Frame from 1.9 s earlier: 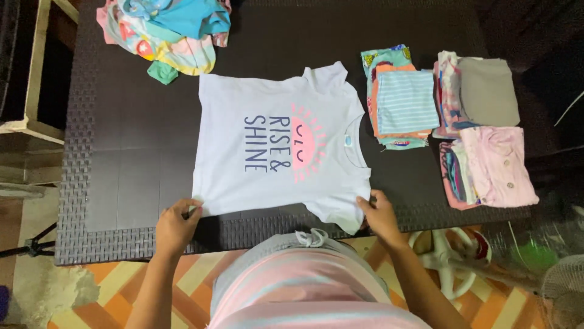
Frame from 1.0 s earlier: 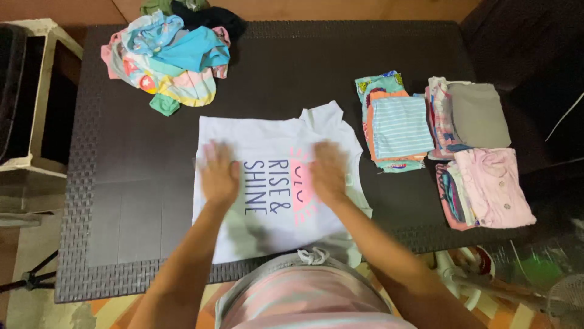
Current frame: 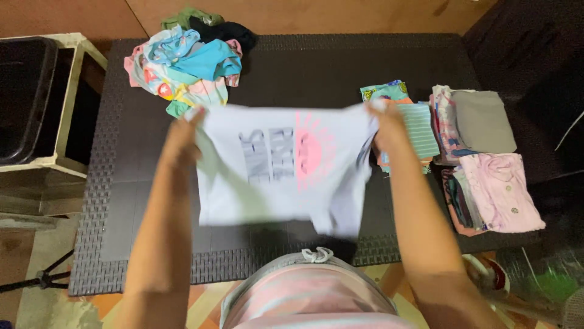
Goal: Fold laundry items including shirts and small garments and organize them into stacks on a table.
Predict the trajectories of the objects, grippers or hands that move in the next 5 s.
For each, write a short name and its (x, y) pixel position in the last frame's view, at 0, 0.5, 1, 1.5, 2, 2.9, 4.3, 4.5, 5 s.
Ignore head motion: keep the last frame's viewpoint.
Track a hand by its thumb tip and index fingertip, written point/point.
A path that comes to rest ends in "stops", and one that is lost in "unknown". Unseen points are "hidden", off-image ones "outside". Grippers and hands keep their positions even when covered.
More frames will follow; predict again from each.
white Rise & Shine t-shirt: (283, 164) (284, 163) (280, 172) (281, 182) (284, 187) (286, 194) (280, 211) (273, 209) (287, 208)
left hand: (203, 111)/(200, 110) (213, 189)/(202, 176) (214, 199)/(194, 190) (204, 206)/(191, 189) (267, 210)/(260, 186) (283, 206)/(294, 189) (205, 220)/(205, 208) (202, 207)/(188, 197) (213, 202)/(200, 201)
right hand: (367, 105)/(375, 101) (356, 169)/(361, 156) (351, 183)/(360, 191) (360, 195)/(368, 195) (320, 206)/(325, 184) (361, 189)/(356, 188) (341, 186)/(352, 185) (336, 182)/(350, 165) (286, 182)/(296, 161)

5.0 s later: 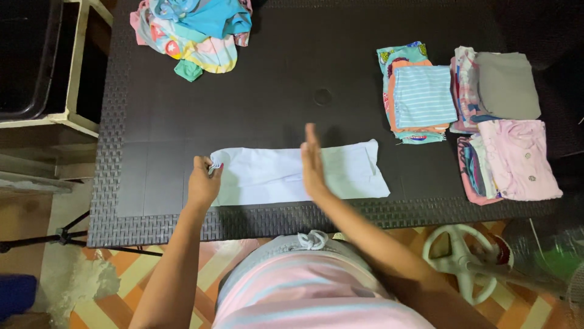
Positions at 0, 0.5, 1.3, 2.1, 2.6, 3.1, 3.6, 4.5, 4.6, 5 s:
white Rise & Shine t-shirt: (297, 175) (325, 165) (352, 172) (369, 158) (343, 161) (337, 165) (395, 157) (508, 83) (509, 84) (523, 73)
left hand: (221, 167)/(208, 165) (302, 151)/(288, 121) (342, 189)/(345, 161) (375, 176)/(370, 152) (348, 217)/(358, 201) (325, 169)/(316, 170) (381, 146)/(381, 132) (482, 102)/(473, 76) (481, 104)/(468, 79) (480, 105)/(459, 82)
right hand: (297, 147)/(308, 126) (356, 145)/(328, 131) (364, 151)/(368, 133) (377, 143)/(355, 161) (380, 139)/(360, 146) (358, 162)/(361, 164) (411, 149)/(408, 150) (525, 89)/(521, 88) (529, 89)/(536, 82) (500, 77)/(507, 61)

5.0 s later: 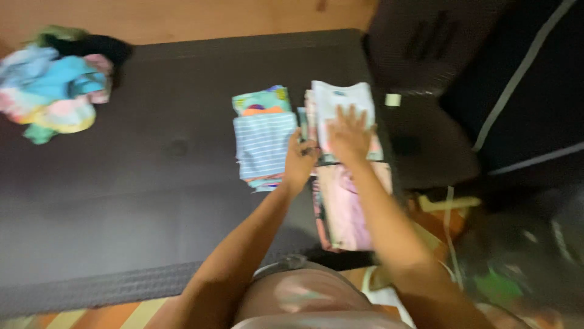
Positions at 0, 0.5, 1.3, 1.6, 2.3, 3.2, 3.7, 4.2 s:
white Rise & Shine t-shirt: (345, 117) (349, 131) (337, 122) stops
colorful striped star underwear: (64, 115) (64, 115) (79, 122) (82, 143) (129, 214) (136, 215) (101, 200) (158, 200)
left hand: (317, 150)/(299, 127) (197, 192)/(185, 174) (103, 153)/(83, 123) (110, 168)/(103, 160) (76, 220)/(74, 207) (90, 240)/(113, 240) (114, 214)/(104, 201) (125, 276)/(132, 270)
right hand: (327, 122)/(339, 104) (333, 126)/(347, 107) (165, 218)/(168, 199) (165, 221)/(169, 199) (179, 188)/(175, 182) (159, 228)/(175, 212) (88, 272)/(103, 251) (188, 182)/(182, 156)

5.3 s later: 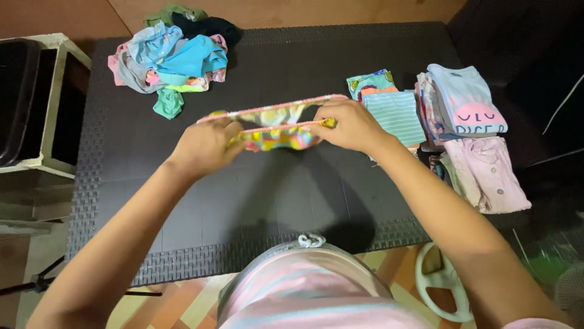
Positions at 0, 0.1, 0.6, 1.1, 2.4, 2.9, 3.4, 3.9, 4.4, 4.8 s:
colorful striped star underwear: (278, 128) (276, 126) (284, 186) (286, 197) (281, 172) (285, 182) (286, 184) (358, 183) (402, 194) (414, 196)
left hand: (245, 143)/(236, 135) (240, 142)/(235, 139) (251, 241)/(270, 215) (241, 241)/(243, 232) (282, 174)/(275, 149) (291, 162)/(294, 159) (274, 178)/(285, 173) (350, 174)/(357, 170) (386, 186)/(381, 188) (356, 176)/(357, 172)
right hand: (309, 131)/(320, 130) (309, 134)/(319, 129) (332, 209)/(327, 191) (340, 216)/(338, 204) (314, 170)/(317, 153) (300, 167)/(293, 170) (295, 168)/(283, 173) (368, 172)/(364, 166) (423, 185)/(430, 171) (393, 191)/(399, 172)

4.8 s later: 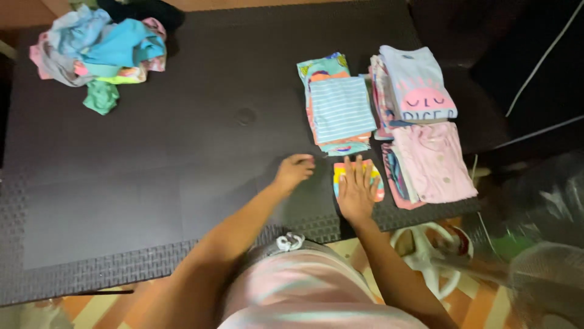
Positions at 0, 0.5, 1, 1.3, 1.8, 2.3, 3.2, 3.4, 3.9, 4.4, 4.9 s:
colorful striped star underwear: (358, 182) (340, 175) stops
mint green underwear: (101, 97) (101, 97) (103, 103) (163, 177) (180, 186) (184, 192) (192, 212) (184, 182) (187, 184) (187, 180) (205, 181)
left hand: (309, 162)/(312, 158) (154, 138)/(147, 123) (135, 139)/(128, 125) (177, 221)/(177, 217) (171, 198)/(166, 187) (158, 168)/(189, 170) (193, 200)/(176, 208) (193, 189)/(183, 172) (172, 192)/(167, 183) (167, 172)/(161, 144) (208, 236)/(216, 198)
right hand: (341, 177)/(348, 157) (266, 186)/(270, 165) (251, 205)/(251, 195) (213, 193)/(208, 184) (212, 154)/(206, 163) (241, 170)/(230, 173) (214, 184)/(215, 183) (217, 190)/(221, 186) (236, 164)/(251, 154) (260, 145)/(247, 134) (249, 205)/(222, 190)

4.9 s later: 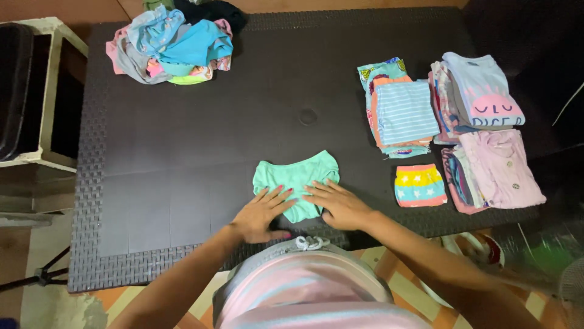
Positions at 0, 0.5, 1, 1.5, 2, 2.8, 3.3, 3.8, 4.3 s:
mint green underwear: (297, 183) (294, 172) (293, 173) (283, 176) (265, 180) (381, 177) (427, 185) (430, 188) (414, 184)
left hand: (287, 236)/(296, 199) (283, 177)/(274, 182) (284, 187)/(279, 168) (262, 169)/(265, 163) (258, 186)/(246, 171) (364, 183)/(362, 182) (401, 185)/(395, 185) (362, 184)/(362, 174) (218, 137)/(218, 132)
right hand: (326, 208)/(301, 192) (304, 168)/(312, 174) (316, 160)/(332, 150) (293, 159)/(292, 160) (280, 175)/(274, 158) (399, 168)/(398, 163) (449, 179)/(457, 167) (404, 182)/(413, 161) (309, 177)/(315, 156)

